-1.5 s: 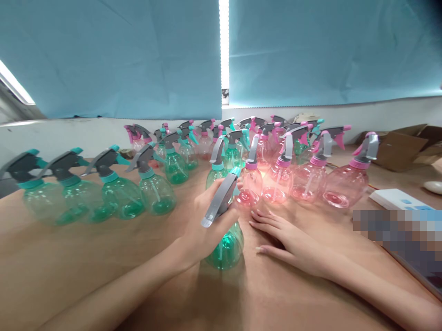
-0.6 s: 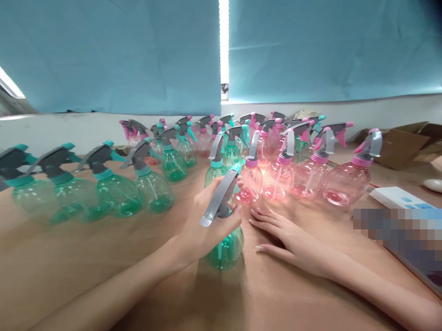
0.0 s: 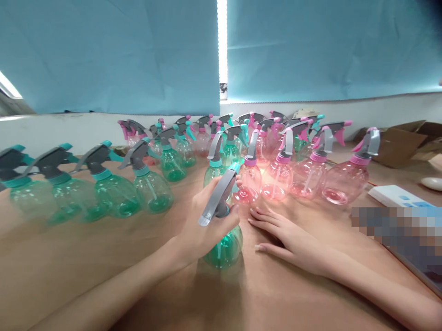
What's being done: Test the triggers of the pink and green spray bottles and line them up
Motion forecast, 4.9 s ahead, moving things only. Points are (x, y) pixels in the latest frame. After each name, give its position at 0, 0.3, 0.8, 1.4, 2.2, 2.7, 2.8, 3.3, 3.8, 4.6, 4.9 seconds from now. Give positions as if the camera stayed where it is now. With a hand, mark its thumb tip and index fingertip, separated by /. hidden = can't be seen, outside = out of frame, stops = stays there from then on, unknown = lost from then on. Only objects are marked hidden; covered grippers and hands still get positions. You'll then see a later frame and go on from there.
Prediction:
left hand: (237, 204)/(238, 193) (236, 206)/(237, 195) (232, 209)/(224, 208) (233, 206)/(234, 194) (234, 206)/(238, 187) (234, 206)/(238, 191) (233, 208)/(239, 192) (230, 211)/(227, 205) (233, 205)/(236, 190) stops

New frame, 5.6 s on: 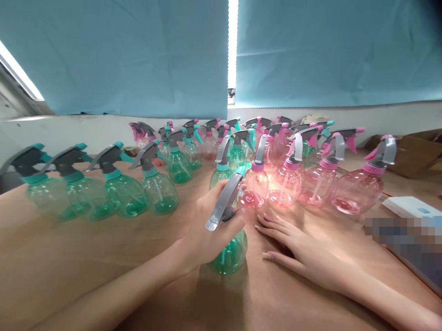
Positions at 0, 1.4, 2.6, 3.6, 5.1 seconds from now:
green spray bottle: (227, 230) (223, 234) (184, 202) (186, 187) (191, 180)
green spray bottle: (222, 173) (222, 173) (222, 173) (222, 173) (244, 228)
left hand: (239, 210)/(242, 199) (235, 209)/(241, 200) (159, 218)/(155, 207) (172, 227)/(174, 219) (261, 204)/(251, 187)
right hand: (265, 257)/(256, 227) (252, 262)/(245, 227) (179, 216)/(186, 192) (183, 199)/(193, 168) (234, 248)/(244, 211)

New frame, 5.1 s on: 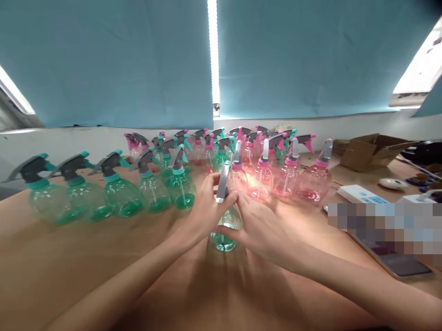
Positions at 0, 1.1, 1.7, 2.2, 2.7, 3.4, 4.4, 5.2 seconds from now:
left hand: (235, 191)/(228, 180) (228, 195)/(226, 194) (234, 192)/(234, 189) (234, 193)/(237, 185) (236, 192)/(236, 187) (232, 197)/(233, 184) (228, 197)/(229, 191) (231, 199)/(230, 182)
right hand: (215, 226)/(224, 200) (242, 246)/(236, 216) (244, 242)/(237, 215) stops

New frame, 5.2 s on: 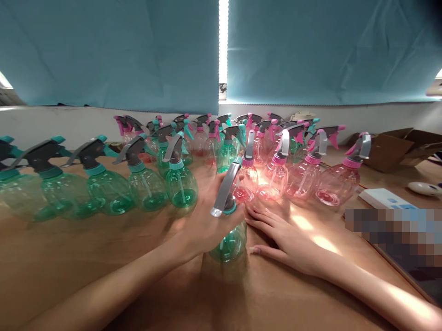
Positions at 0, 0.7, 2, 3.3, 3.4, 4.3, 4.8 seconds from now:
left hand: (241, 204)/(240, 183) (242, 203)/(241, 180) (241, 202)/(241, 192) (241, 204)/(241, 185) (241, 204)/(241, 185) (240, 203)/(238, 181) (239, 203)/(240, 188)

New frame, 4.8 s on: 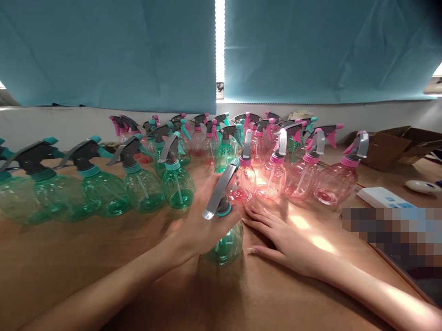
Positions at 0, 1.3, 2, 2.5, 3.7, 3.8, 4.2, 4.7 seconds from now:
left hand: (236, 204)/(236, 189) (238, 203)/(236, 191) (236, 203)/(237, 185) (236, 203)/(238, 184) (238, 204)/(238, 184) (238, 204)/(239, 189) (238, 204)/(237, 183) (236, 202)/(236, 178)

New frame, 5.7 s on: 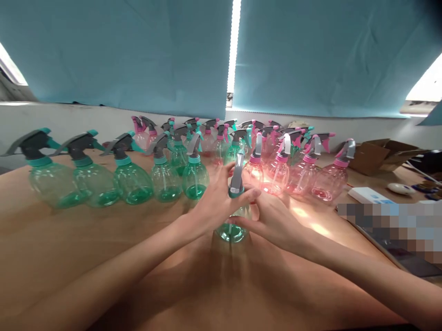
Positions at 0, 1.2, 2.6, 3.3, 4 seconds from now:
green spray bottle: (233, 206) (221, 169) (226, 164) stops
pink spray bottle: (254, 167) (254, 167) (259, 192) (246, 207) (244, 207)
left hand: (257, 191)/(242, 165) (202, 216)/(205, 211) (263, 185)/(251, 168) (258, 186)/(260, 176) (251, 187)/(262, 179)
right hand: (231, 217)/(238, 202) (221, 177)/(231, 162) (252, 196)/(262, 180) (251, 246)/(250, 192) (261, 232)/(253, 204)

